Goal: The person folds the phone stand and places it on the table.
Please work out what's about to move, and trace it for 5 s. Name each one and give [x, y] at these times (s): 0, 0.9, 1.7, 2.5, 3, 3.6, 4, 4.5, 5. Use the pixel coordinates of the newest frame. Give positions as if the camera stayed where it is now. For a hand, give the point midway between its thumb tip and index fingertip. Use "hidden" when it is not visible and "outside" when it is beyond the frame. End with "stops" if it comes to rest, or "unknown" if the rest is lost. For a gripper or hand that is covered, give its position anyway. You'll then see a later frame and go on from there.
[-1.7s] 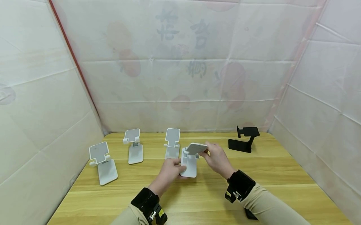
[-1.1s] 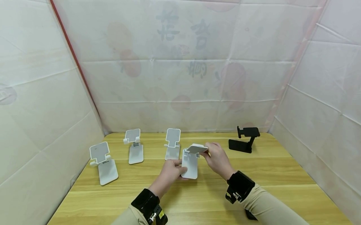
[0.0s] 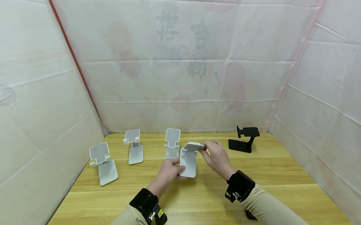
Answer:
left hand: [183, 166] [181, 166] [182, 165] [182, 162] [182, 160] [181, 156] [183, 156] [183, 158] [185, 159]
right hand: [197, 151] [197, 152] [197, 156] [196, 160] [196, 161] [197, 161] [198, 162] [194, 167] [195, 159]

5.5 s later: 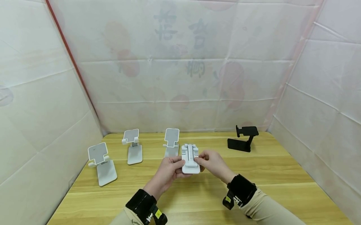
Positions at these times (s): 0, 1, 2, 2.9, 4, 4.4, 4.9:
white folding phone stand: [191, 159] [194, 162] [203, 189] [202, 193] stops
left hand: [185, 161] [185, 167] [163, 183] unknown
right hand: [193, 162] [198, 165] [207, 190] [207, 196] [185, 150] [175, 148] [174, 150]

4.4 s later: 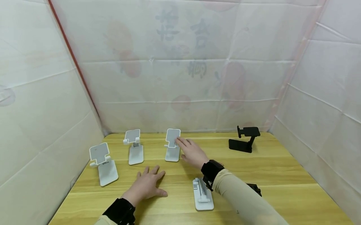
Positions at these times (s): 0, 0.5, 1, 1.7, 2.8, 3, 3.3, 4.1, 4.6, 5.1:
white folding phone stand: [173, 146] [174, 145] [179, 149] [192, 152] [193, 153] [192, 153] [193, 153] [190, 148] [183, 149] [181, 151]
right hand: [176, 149] [175, 150] [186, 151] [198, 155] [196, 148] [195, 148] [195, 149] [192, 144] [186, 145] [184, 147]

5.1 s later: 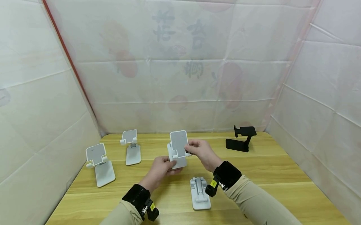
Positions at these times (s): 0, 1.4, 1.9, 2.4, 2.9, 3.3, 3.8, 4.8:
white folding phone stand: [178, 151] [182, 155] [182, 156] [183, 157] [183, 157] [183, 158] [183, 158] [178, 157]
left hand: [173, 162] [174, 166] [175, 167] [176, 168] [177, 169] [178, 169] [177, 169] [172, 168]
right hand: [181, 147] [186, 153] [186, 152] [187, 152] [189, 153] stops

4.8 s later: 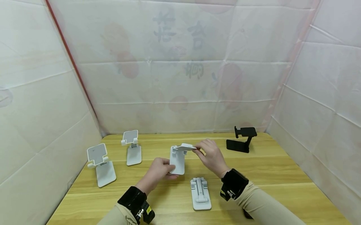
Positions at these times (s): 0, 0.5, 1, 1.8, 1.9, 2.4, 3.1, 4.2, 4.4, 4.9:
left hand: [172, 168] [172, 168] [172, 169] [172, 170] [173, 170] [173, 169] [173, 167] [176, 164] stops
right hand: [191, 152] [191, 152] [192, 155] [193, 158] [193, 158] [193, 159] [191, 161] [190, 164] [191, 164] [193, 164]

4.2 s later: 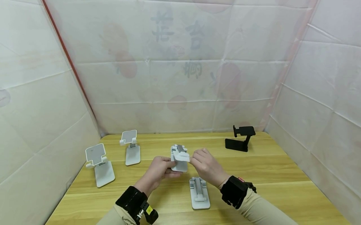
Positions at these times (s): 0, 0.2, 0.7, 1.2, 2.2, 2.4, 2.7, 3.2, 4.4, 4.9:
white folding phone stand: [180, 157] [180, 157] [181, 156] [182, 155] [182, 155] [183, 155] [184, 156] [183, 156] [180, 163] [167, 179]
left hand: [175, 163] [176, 162] [177, 162] [177, 160] [177, 160] [178, 160] [179, 161] [178, 163] [172, 165] [159, 182]
right hand: [189, 163] [189, 163] [192, 164] [193, 164] [189, 164] [189, 161] [188, 158] [187, 163] [187, 165] [210, 152]

